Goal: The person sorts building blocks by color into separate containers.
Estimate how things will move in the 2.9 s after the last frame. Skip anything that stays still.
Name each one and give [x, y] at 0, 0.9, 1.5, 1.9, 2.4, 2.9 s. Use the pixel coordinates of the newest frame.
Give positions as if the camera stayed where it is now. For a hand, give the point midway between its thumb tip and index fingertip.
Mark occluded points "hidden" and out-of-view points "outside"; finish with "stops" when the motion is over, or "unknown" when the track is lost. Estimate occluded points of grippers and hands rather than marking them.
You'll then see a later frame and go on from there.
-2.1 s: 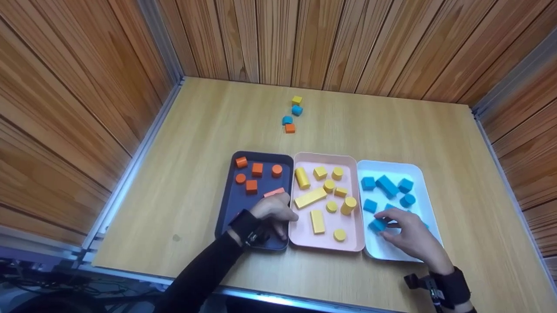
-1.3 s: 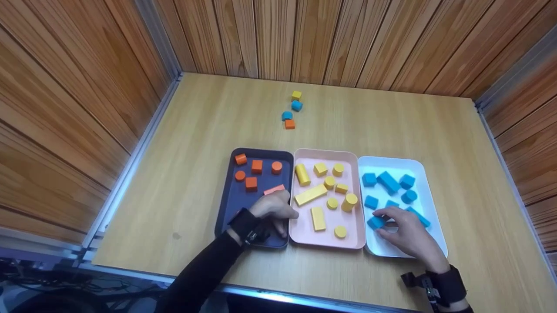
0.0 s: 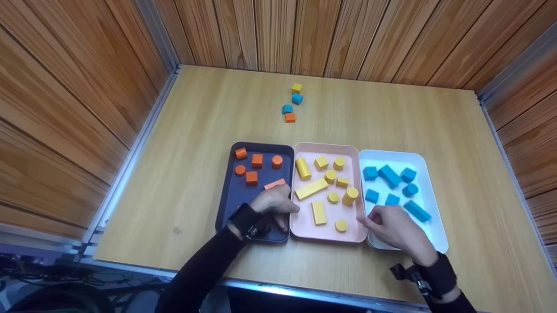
left hand: [297, 211] [297, 211] [299, 189] [301, 127] [299, 118] [296, 118]

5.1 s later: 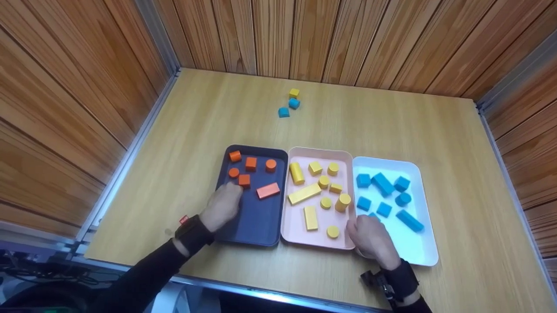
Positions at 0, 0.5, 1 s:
left hand: [242, 200] [242, 200] [265, 144]

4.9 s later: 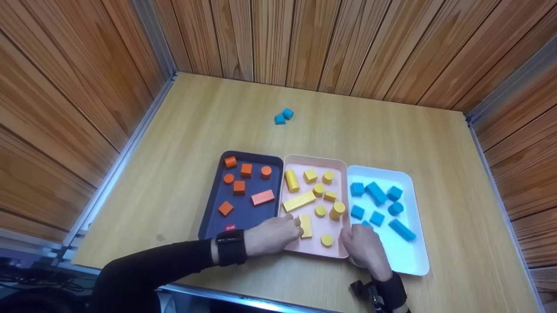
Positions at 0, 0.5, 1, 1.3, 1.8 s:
left hand: [303, 241] [301, 239] [302, 188] [296, 145] [292, 116]

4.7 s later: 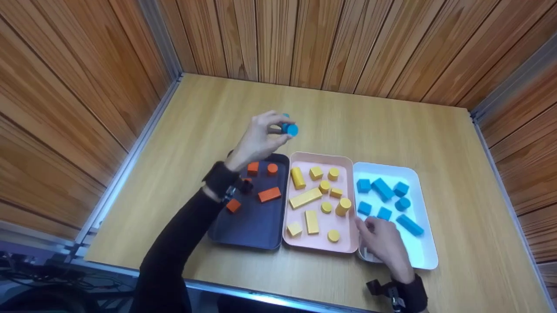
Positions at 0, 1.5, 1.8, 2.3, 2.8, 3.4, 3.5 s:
blue cylinder block: [291, 130] [376, 208] [387, 230] [390, 239] stops
left hand: [297, 131] [289, 207] [289, 216] stops
right hand: [361, 227] [378, 209] [387, 230] [390, 241] [389, 225] [337, 142] [327, 134]

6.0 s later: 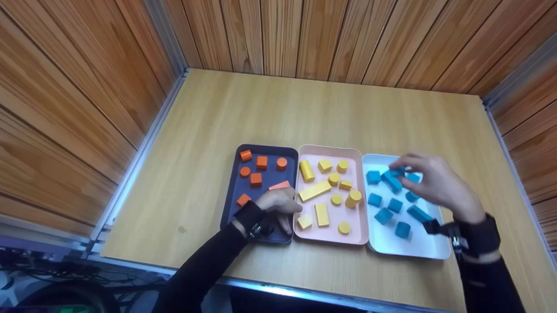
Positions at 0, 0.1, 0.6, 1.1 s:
blue half-round block: [397, 172] [406, 186] [427, 231] [422, 239]
right hand: [397, 176] [404, 190] [428, 237] [423, 245]

